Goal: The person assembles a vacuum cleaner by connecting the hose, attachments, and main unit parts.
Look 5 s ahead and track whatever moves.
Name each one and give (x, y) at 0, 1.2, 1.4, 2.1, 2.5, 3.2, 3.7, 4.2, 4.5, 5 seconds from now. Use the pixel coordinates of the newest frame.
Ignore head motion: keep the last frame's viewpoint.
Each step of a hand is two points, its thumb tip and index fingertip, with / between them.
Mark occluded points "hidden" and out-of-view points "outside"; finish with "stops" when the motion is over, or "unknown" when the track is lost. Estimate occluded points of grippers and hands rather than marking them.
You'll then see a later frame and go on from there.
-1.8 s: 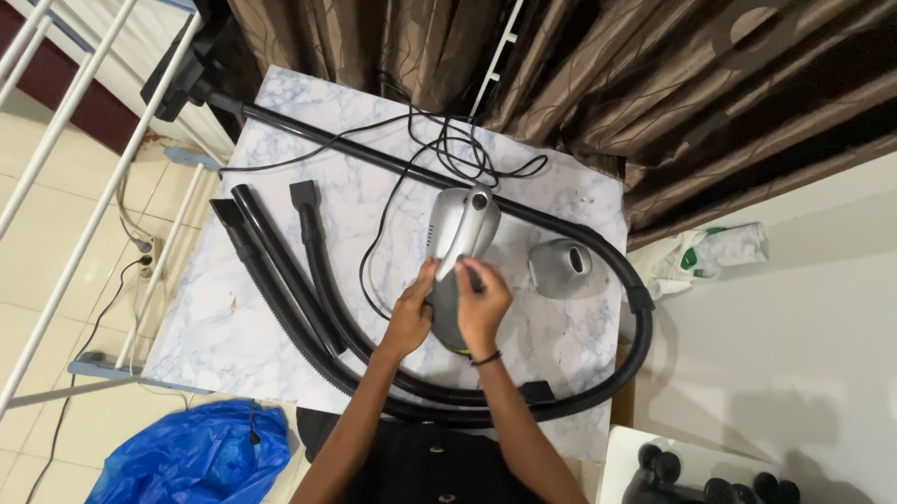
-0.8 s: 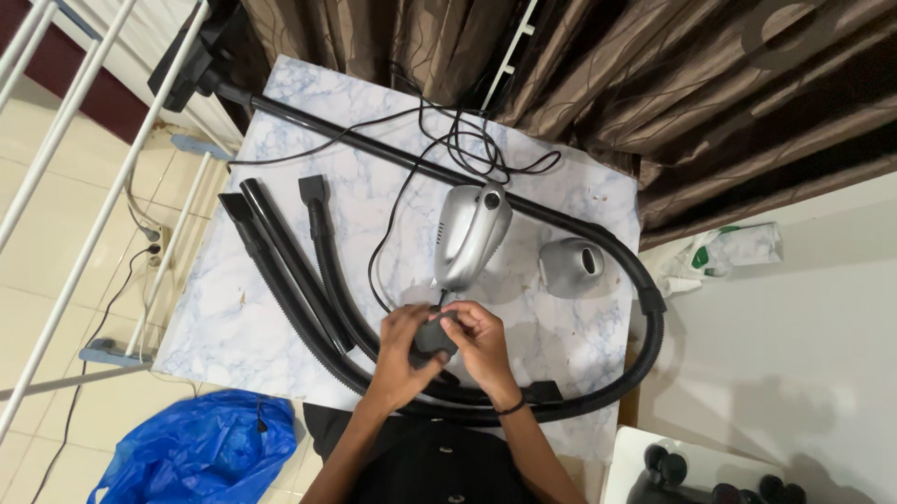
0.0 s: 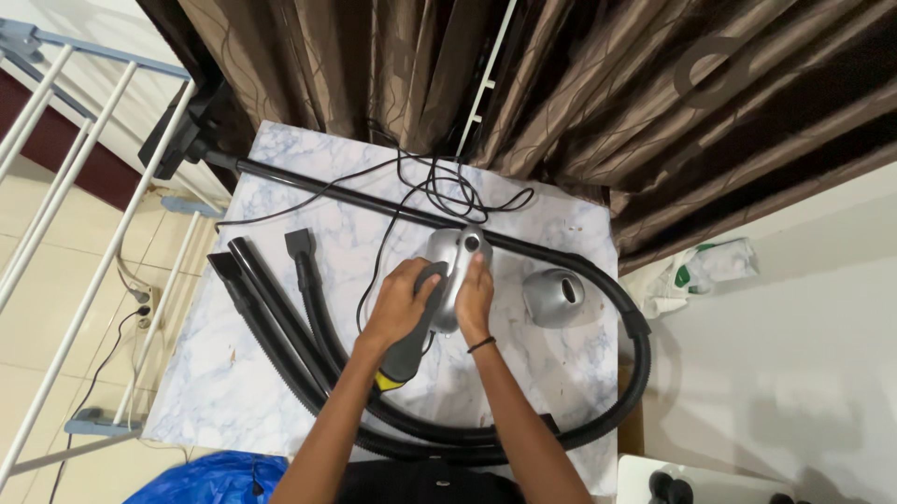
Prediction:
silver vacuum cleaner main unit: (458, 274) (483, 291) (483, 287) (476, 283) (466, 279) (455, 265) stops
gray and yellow cleaning cloth: (411, 336) (457, 317) (450, 324) (450, 308) (437, 318) (417, 306) (404, 299) (403, 288) (398, 309) (409, 296)
left hand: (438, 277)/(433, 267) (518, 276)/(523, 266) (514, 313)/(523, 299) (467, 280)/(459, 260) (469, 278)/(466, 284) (468, 290)/(471, 269) (447, 287)/(456, 265) (454, 255)/(453, 240) (433, 324)/(443, 301) (449, 285)/(454, 275)
right hand: (482, 254)/(464, 262) (534, 289)/(507, 291) (538, 289)/(515, 295) (514, 277)/(484, 287) (499, 274)/(488, 271) (487, 266)/(474, 266) (471, 250)/(463, 250) stops

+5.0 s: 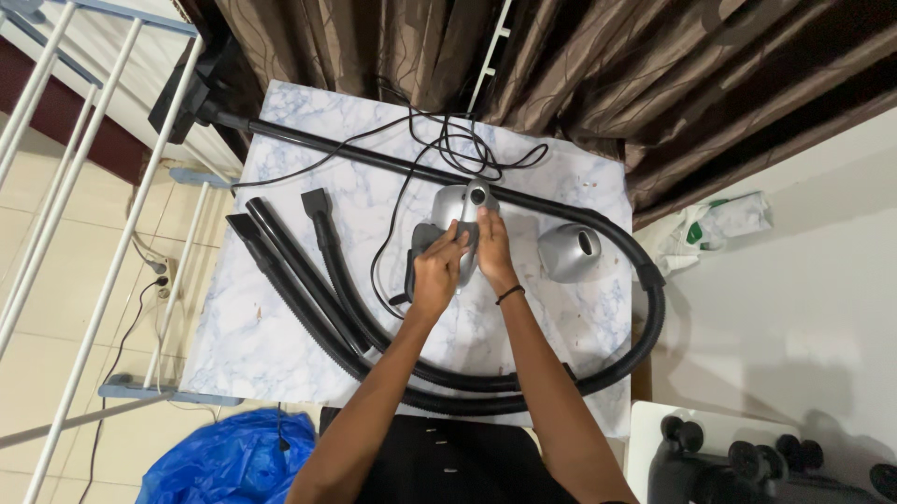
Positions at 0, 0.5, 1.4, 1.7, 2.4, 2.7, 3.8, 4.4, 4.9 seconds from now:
gray and yellow cleaning cloth: (421, 258) (406, 273) (412, 270) (420, 265) (430, 260) stops
left hand: (460, 247)/(465, 237) (436, 284)/(434, 294) (448, 273)/(442, 273) (459, 267)/(453, 263) (473, 266)/(468, 263) (477, 251)/(470, 251) (470, 252)/(464, 245) (470, 249)/(463, 248) (465, 256)/(461, 255)
right hand: (484, 210)/(472, 213) (484, 209)/(474, 207) (490, 205)/(473, 214) (501, 216)/(478, 234) (511, 215)/(483, 233) (507, 216)/(484, 232) (500, 216)/(479, 232) stops

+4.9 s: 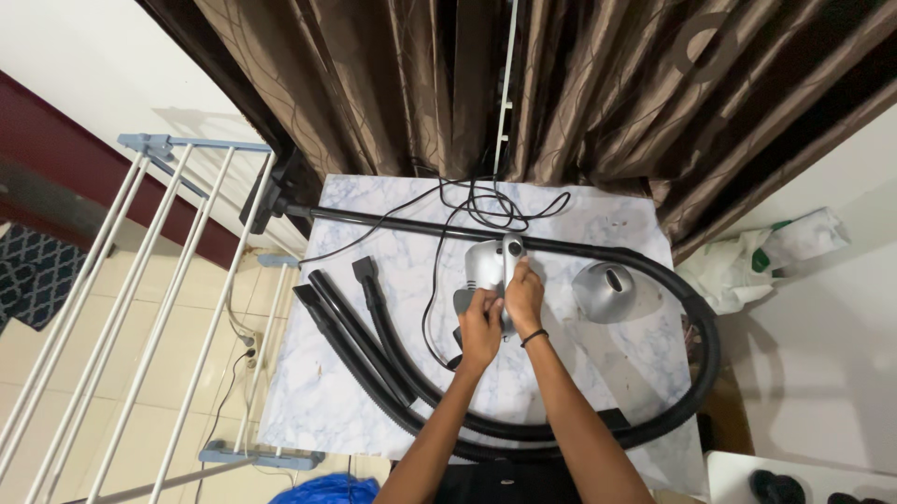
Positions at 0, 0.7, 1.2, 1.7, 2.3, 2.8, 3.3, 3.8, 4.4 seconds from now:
silver vacuum cleaner main unit: (493, 274) (496, 272) (493, 273) (488, 277) (498, 278) (498, 279) (496, 280) (493, 279) (502, 291)
left hand: (499, 299)/(495, 298) (501, 292)/(497, 292) (498, 284)/(494, 288) (493, 297)/(489, 297) (500, 264)/(499, 263) (504, 259)/(501, 261) (499, 283)/(496, 277) (497, 304)/(494, 295) (487, 312)/(487, 303)
right hand: (526, 258)/(511, 277) (526, 257)/(510, 274) (522, 261)/(508, 277) (517, 261)/(509, 266) (520, 259)/(512, 265) (526, 263)/(515, 268) (527, 262)/(514, 269) (528, 261)/(515, 267) (526, 279)/(508, 285)

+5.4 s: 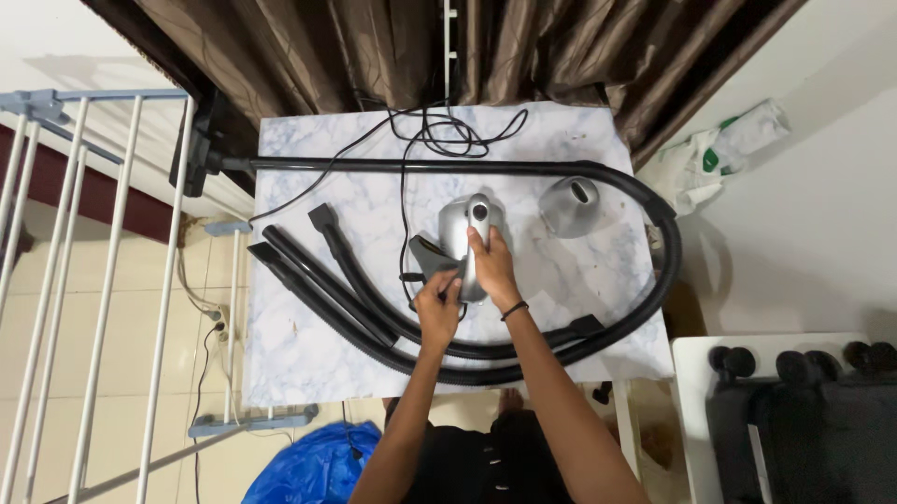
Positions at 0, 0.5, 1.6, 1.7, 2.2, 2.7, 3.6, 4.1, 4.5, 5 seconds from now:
left hand: (459, 279)/(455, 270) (466, 284)/(462, 275) (466, 278)/(459, 269) (466, 275)/(460, 267) (464, 280)/(461, 267) (473, 275)/(472, 261) (466, 293)/(467, 289) (473, 282)/(477, 275) stops

